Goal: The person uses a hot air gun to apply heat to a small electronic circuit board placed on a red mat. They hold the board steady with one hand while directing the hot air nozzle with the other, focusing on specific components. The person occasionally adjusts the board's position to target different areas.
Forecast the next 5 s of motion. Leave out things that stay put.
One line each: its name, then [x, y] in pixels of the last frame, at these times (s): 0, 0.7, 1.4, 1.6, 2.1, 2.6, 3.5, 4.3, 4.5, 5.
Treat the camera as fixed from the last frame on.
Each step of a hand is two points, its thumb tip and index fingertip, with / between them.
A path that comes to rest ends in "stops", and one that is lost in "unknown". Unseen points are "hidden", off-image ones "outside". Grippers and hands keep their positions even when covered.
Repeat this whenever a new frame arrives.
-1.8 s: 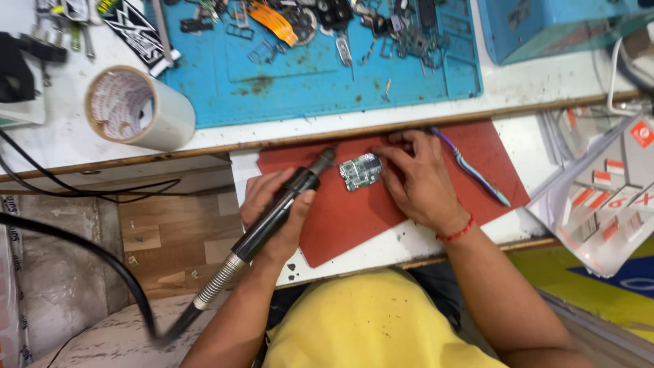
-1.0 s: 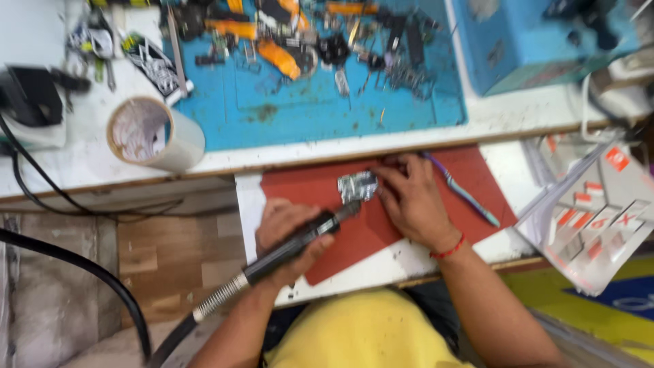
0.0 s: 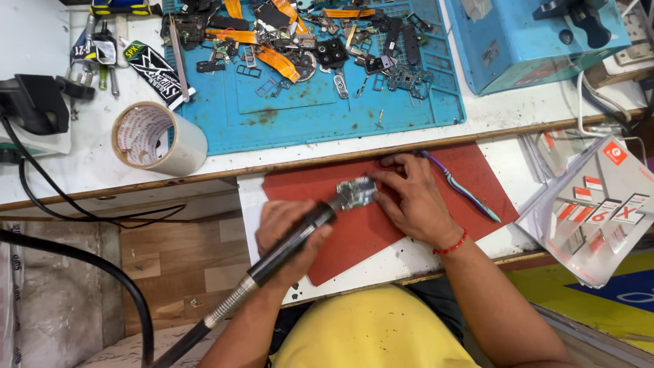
black hot air gun: [290, 245] [281, 233] [282, 237] [292, 243] [285, 235] [282, 238] [285, 235] [277, 245] stops
left hand: [331, 229]/[314, 207] [325, 220]/[306, 200] [322, 219]/[307, 200] [336, 230]/[322, 210] [327, 216]/[311, 196] [320, 221]/[306, 199] [323, 221]/[309, 200] [320, 235]/[315, 220] [317, 226]/[310, 211] [316, 222]/[306, 206]

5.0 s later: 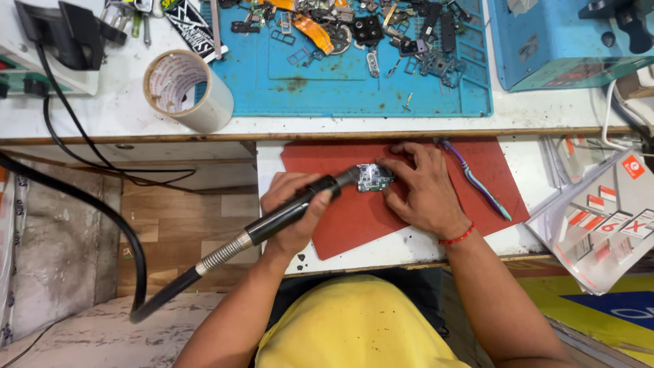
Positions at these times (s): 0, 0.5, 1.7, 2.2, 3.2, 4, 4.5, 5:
black hot air gun: [289, 212] [287, 210] [287, 210] [285, 204] [304, 222] [299, 213] [294, 211] [303, 212]
left hand: [330, 196]/[319, 180] [322, 189]/[312, 175] [326, 195]/[319, 180] [322, 187]/[310, 167] [347, 221]/[338, 198] [343, 206]/[334, 190] [336, 199]/[326, 182] [344, 203]/[331, 182]
right hand: [388, 190]/[379, 158] [389, 190]/[381, 159] [387, 185]/[385, 154] [389, 181]/[393, 146] [387, 182]/[384, 158] [387, 177]/[380, 154] [393, 182]/[387, 153] [392, 174]/[389, 151]

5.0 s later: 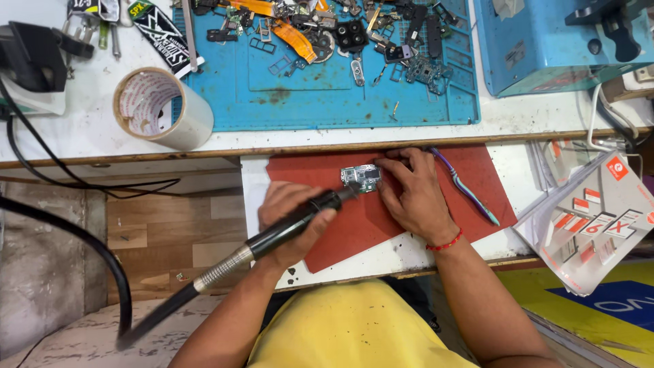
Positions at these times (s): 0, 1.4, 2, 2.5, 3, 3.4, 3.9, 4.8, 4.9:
black hot air gun: [290, 226] [279, 225] [289, 231] [287, 230] [293, 231] [295, 230] [291, 230] [279, 227] [272, 218]
left hand: [332, 216]/[318, 194] [320, 208]/[307, 190] [330, 223]/[319, 201] [332, 219]/[320, 198] [340, 232]/[323, 197] [342, 228]/[326, 196] [336, 225]/[321, 197] [323, 217]/[312, 196] [309, 198]/[297, 183]
right hand: [380, 182]/[376, 159] [381, 187]/[377, 155] [380, 200]/[370, 168] [377, 203]/[367, 171] [382, 190]/[374, 167] [378, 192]/[372, 170] [378, 190]/[373, 168] stops

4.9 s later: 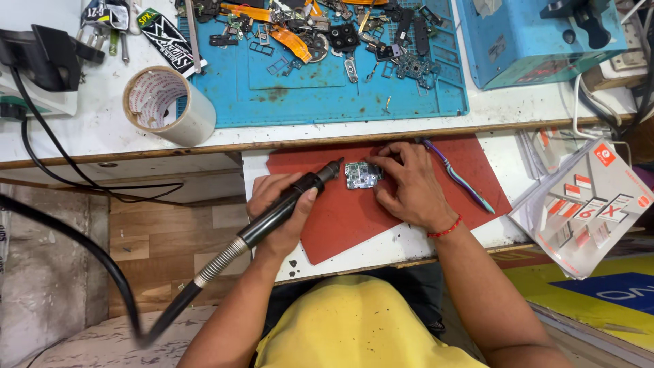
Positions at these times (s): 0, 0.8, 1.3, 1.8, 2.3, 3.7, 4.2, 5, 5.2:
black hot air gun: [279, 211] [285, 226] [286, 222] [282, 220] [274, 218] [286, 217] [284, 181] [278, 208] [282, 204]
small green circuit board: [363, 175] [361, 175] [361, 174] [359, 175] [359, 174] [356, 168] [352, 160] [356, 175] [359, 174]
left hand: [315, 191]/[302, 177] [328, 213]/[315, 194] [325, 208]/[316, 191] [318, 205]/[312, 189] [311, 199]/[301, 187] [317, 202]/[307, 181] [307, 172]/[301, 159] [311, 192]/[306, 175] [315, 187]/[308, 170]
right hand: [380, 187]/[372, 160] [381, 189]/[371, 163] [378, 186]/[373, 157] [376, 187]/[371, 159] [376, 185]/[373, 158] [379, 174]/[376, 153] [370, 165]/[365, 144] [376, 179]/[370, 157] [377, 179]/[369, 156]

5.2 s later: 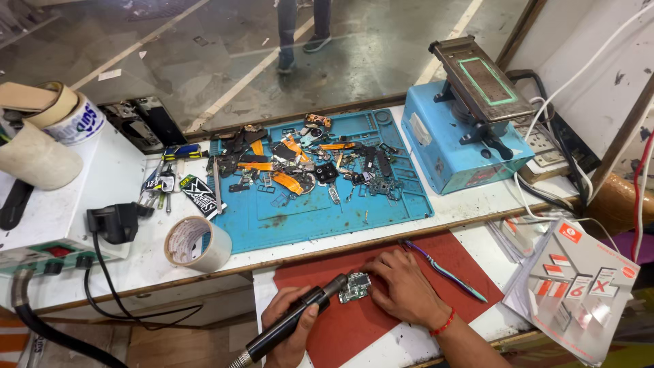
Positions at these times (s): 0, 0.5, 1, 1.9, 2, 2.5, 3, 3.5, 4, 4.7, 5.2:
black hot air gun: [286, 325] [277, 330] [276, 331] [280, 341] [279, 335] [281, 329] [292, 324] [282, 322] [285, 329] stops
left hand: [314, 305]/[308, 289] [304, 308]/[304, 296] [304, 308]/[300, 295] [306, 315]/[303, 305] [309, 324]/[307, 313] [313, 313]/[307, 300] [329, 316]/[317, 295] [318, 308]/[306, 291] [318, 311]/[307, 295] [319, 313]/[307, 295] [322, 317]/[309, 297]

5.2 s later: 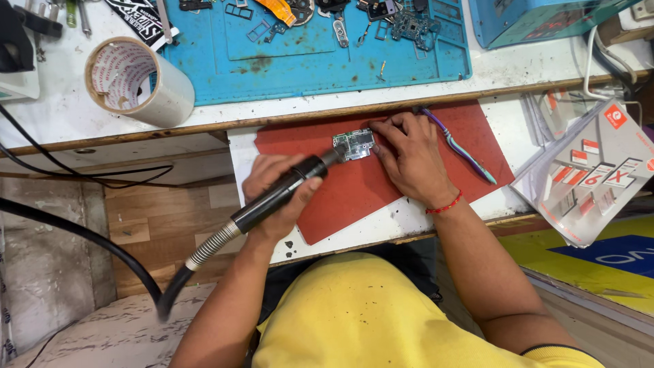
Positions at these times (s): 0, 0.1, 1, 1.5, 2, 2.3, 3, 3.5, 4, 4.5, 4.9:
right hand: [375, 148]/[372, 124] [373, 146]/[368, 125] [367, 157]/[361, 132] [372, 149]/[364, 126] [375, 149]/[367, 130] [374, 156]/[366, 134] [372, 156]/[366, 135] [369, 148]/[363, 123] [369, 144]/[365, 120] [373, 143]/[370, 121] [369, 154]/[363, 132]

